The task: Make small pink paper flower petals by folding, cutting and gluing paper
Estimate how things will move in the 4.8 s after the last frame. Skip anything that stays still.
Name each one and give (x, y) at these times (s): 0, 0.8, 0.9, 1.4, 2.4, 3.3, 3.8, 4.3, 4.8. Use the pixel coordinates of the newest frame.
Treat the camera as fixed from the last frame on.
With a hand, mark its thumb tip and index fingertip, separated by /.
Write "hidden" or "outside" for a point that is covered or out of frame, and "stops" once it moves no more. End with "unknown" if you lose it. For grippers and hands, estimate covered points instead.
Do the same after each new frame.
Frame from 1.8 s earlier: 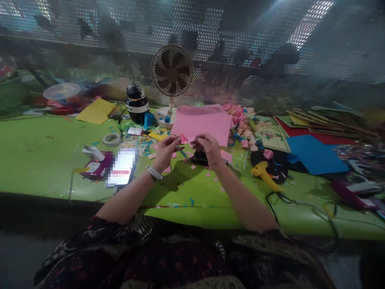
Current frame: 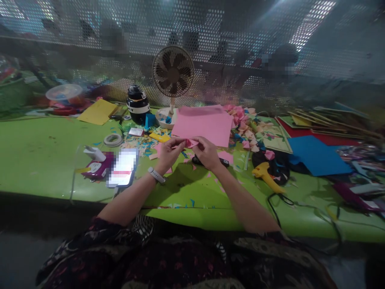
left hand: (189, 142)/(187, 140) (183, 138)/(184, 136) (183, 139)/(184, 136) (184, 145)/(189, 142) (185, 146)/(186, 148) (187, 153)/(191, 140) (191, 147)/(191, 150) (193, 148)/(191, 145) (191, 145)/(184, 138)
right hand: (193, 146)/(189, 141) (195, 144)/(190, 140) (194, 144)/(190, 141) (196, 145)/(189, 141) (193, 147)/(187, 148) (187, 150)/(177, 143) (194, 140)/(193, 138) (192, 142)/(195, 143) (195, 137)/(198, 140)

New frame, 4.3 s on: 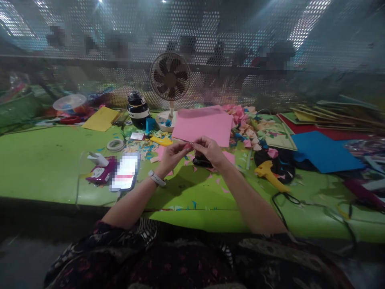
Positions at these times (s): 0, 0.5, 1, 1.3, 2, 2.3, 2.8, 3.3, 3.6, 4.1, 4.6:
left hand: (192, 150)/(191, 147) (190, 147)/(183, 140) (183, 141)/(180, 139) (184, 144)/(181, 140) (187, 146)/(184, 141) (187, 149)/(185, 141) (187, 150)/(188, 140) (187, 148)/(188, 145) (186, 148)/(189, 145) (187, 147)/(186, 143) (188, 149)/(188, 150)

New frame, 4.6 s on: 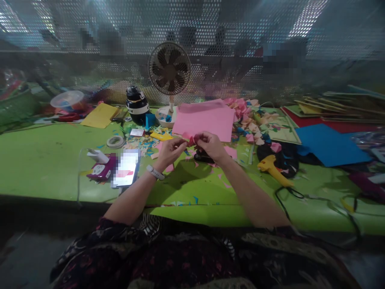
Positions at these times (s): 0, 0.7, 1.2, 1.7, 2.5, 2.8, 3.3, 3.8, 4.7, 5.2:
left hand: (190, 144)/(190, 146) (187, 141)/(186, 145) (187, 146)/(184, 152) (186, 142)/(188, 143) (185, 143)/(185, 146) (185, 143)/(185, 146) (186, 141)/(186, 143) (183, 137)/(182, 140) (181, 137)/(181, 134) (187, 143)/(187, 143)
right hand: (191, 139)/(194, 140) (191, 143)/(191, 142) (191, 149)/(187, 150) (194, 141)/(194, 139) (192, 145)/(190, 142) (192, 144)/(190, 137) (192, 142)/(189, 144) (194, 140)/(192, 141) (196, 139)/(194, 139) (191, 142)/(190, 146)

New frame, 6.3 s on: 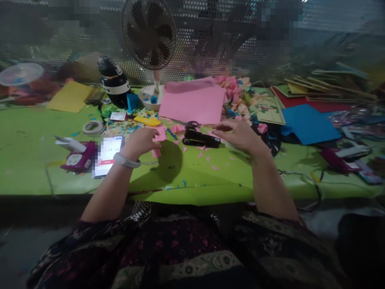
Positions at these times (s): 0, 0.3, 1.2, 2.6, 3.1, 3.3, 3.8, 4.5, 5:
black-handled scissors: (188, 124) (188, 124) (188, 124) (186, 130) (190, 136) (189, 135) (188, 138) stops
small pink paper piece: (156, 153) (156, 153) (173, 142) (169, 129) (166, 125) (166, 124) (166, 128) stops
right hand: (213, 131)/(212, 131) (229, 134)/(228, 133) (194, 131)/(193, 128) (190, 143)/(189, 138) (188, 144)/(191, 142) (188, 144)/(191, 143) (186, 147)/(190, 146) (187, 149)/(191, 148) (187, 150)/(190, 148)

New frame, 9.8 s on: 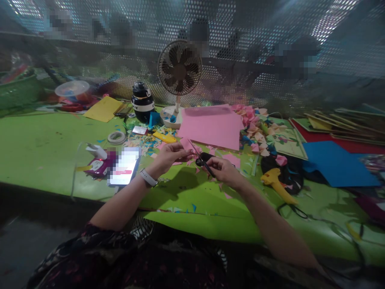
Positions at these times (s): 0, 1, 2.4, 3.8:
black-handled scissors: (202, 160) (202, 161) (232, 155) (234, 154)
small pink paper piece: (187, 146) (190, 149) (178, 168) (193, 162)
left hand: (193, 152)/(191, 151) (193, 154)/(192, 152) (185, 160)/(179, 164) (198, 158)/(194, 160)
right hand: (199, 169)/(205, 170) (198, 168)/(204, 169) (238, 155)/(235, 155) (196, 165)/(194, 166)

